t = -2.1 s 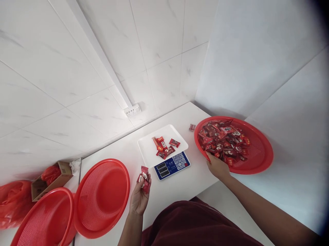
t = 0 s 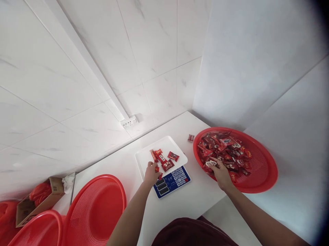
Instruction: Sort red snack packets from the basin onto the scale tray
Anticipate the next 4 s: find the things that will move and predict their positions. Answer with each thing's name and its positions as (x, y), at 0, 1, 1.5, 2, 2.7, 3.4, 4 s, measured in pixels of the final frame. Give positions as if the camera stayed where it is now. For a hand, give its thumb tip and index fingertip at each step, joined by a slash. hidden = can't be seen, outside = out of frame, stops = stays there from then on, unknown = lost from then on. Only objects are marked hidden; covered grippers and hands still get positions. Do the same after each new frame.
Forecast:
small red and orange snack packets: (158, 171) (137, 174) (106, 204) stops
bunch of long red snack packets: (158, 156) (158, 156) (158, 156) (161, 154) (137, 161) (110, 201) (110, 201)
left hand: (159, 172)/(159, 168) (137, 176)/(136, 173) (149, 166)/(143, 159) (165, 155)/(162, 150) (138, 160)/(138, 159) (165, 168)/(162, 159) (170, 155)/(168, 157)

